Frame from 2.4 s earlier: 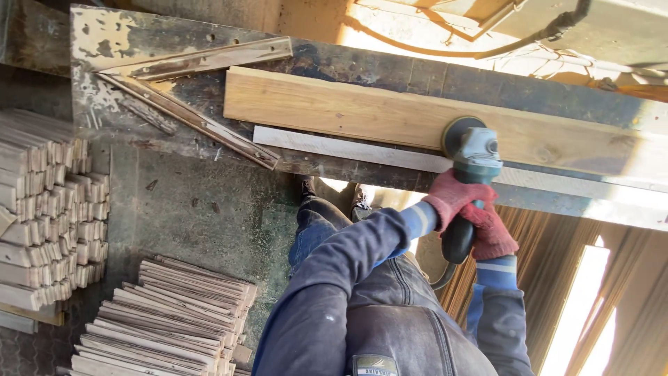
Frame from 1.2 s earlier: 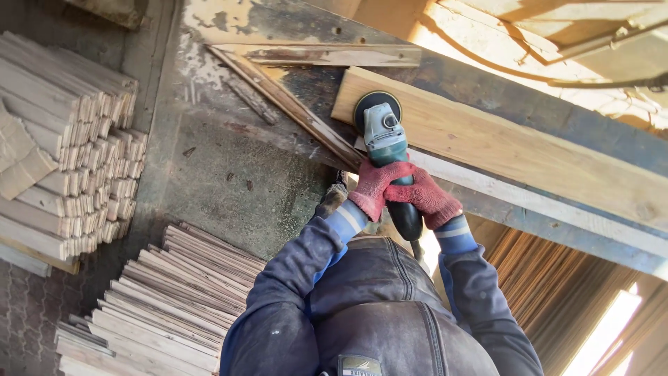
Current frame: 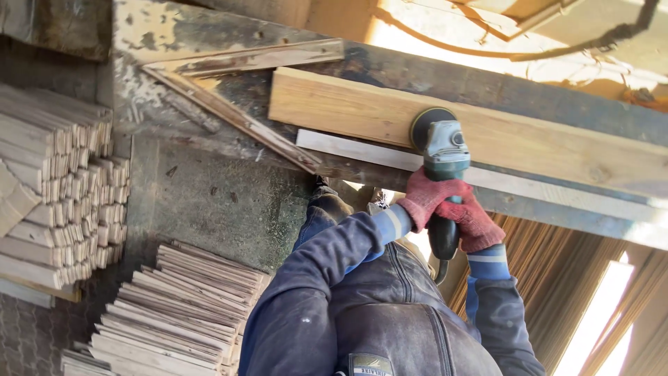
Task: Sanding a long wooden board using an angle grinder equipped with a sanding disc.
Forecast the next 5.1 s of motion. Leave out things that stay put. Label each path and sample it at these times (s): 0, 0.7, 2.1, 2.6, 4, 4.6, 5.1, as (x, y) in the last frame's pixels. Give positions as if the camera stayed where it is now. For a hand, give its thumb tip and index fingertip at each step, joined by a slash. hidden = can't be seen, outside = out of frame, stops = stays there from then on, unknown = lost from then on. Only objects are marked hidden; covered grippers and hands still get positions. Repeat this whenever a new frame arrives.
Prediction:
teal angle grinder with sanding disc: (444, 178) (316, 134) (389, 150) (389, 140) (320, 138) (321, 136) (344, 147)
left hand: (472, 184)/(455, 169) (338, 130)/(329, 126) (410, 152)/(398, 141) (412, 142)/(402, 133) (345, 133)/(337, 126) (348, 132)/(338, 125) (371, 145)/(360, 139)
right hand: (425, 202)/(437, 186) (299, 159)/(308, 153) (378, 174)/(386, 165) (372, 164)/(381, 155) (300, 162)/(311, 154) (301, 160)/(313, 155) (327, 169)/(338, 164)

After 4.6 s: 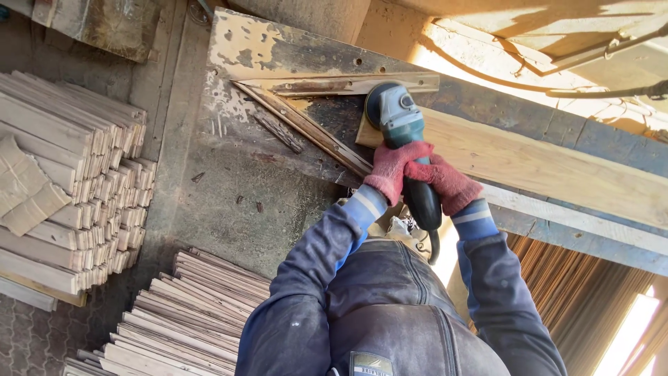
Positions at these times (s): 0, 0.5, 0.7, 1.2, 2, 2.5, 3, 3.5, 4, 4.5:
teal angle grinder with sanding disc: (407, 148) (429, 161) (487, 168) (587, 208) (412, 167) (412, 161) (418, 162) (461, 175) (399, 153) (581, 203)
left hand: (435, 146)/(414, 137) (455, 161)/(435, 153) (512, 174)/(493, 162) (446, 233)/(443, 227) (341, 218)/(339, 211) (433, 168)/(424, 156) (440, 164)/(424, 152) (485, 185)/(471, 171) (414, 155)/(399, 149) (592, 215)/(576, 199)
right hand: (394, 170)/(401, 166) (420, 182)/(424, 177) (477, 182)/(480, 179) (569, 219)/(560, 208) (398, 195)/(404, 182) (396, 189)/(398, 173) (403, 193)/(410, 172) (444, 195)/(452, 184) (392, 171)/(394, 157) (579, 213)/(583, 206)

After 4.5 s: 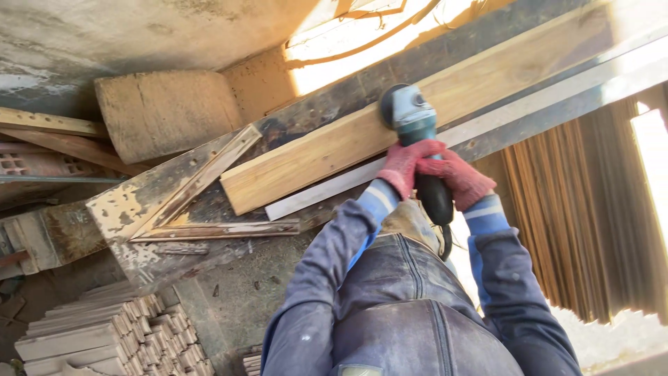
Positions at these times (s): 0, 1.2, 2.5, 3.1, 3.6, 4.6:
teal angle grinder with sanding disc: (420, 147) (317, 189) (530, 117) (423, 174) (307, 220) (368, 191)
left hand: (441, 146)/(429, 137) (334, 181)/(328, 174) (556, 120)/(540, 112) (453, 172)/(437, 164) (325, 206)/(318, 201) (393, 185)/(383, 176)
right hand: (408, 166)/(413, 154) (306, 213)/(313, 191) (518, 130)/(526, 128) (421, 202)/(421, 198) (298, 253)/(300, 238) (357, 218)/(360, 209)

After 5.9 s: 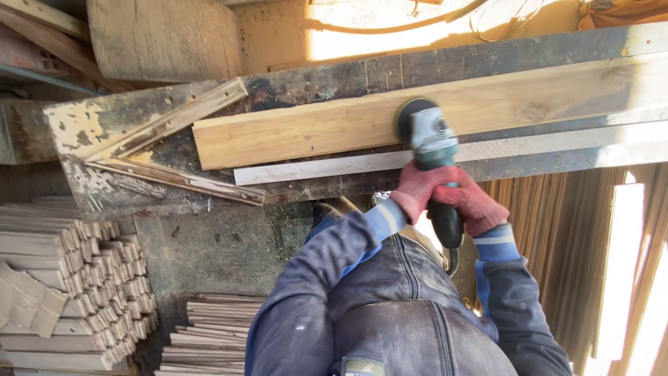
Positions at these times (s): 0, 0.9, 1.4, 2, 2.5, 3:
teal angle grinder with sanding disc: (435, 167) (480, 161) (337, 180) (272, 182) (434, 160) (570, 141)
left hand: (454, 168)/(440, 156) (509, 174)/(494, 157) (359, 179)/(352, 172) (291, 175)/(286, 169) (455, 165)/(438, 152) (592, 149)/(568, 138)
right hand: (425, 195)/(425, 186) (471, 178)/(477, 172) (332, 209)/(333, 200) (255, 209)/(266, 194) (427, 171)/(428, 164) (574, 143)/(575, 143)

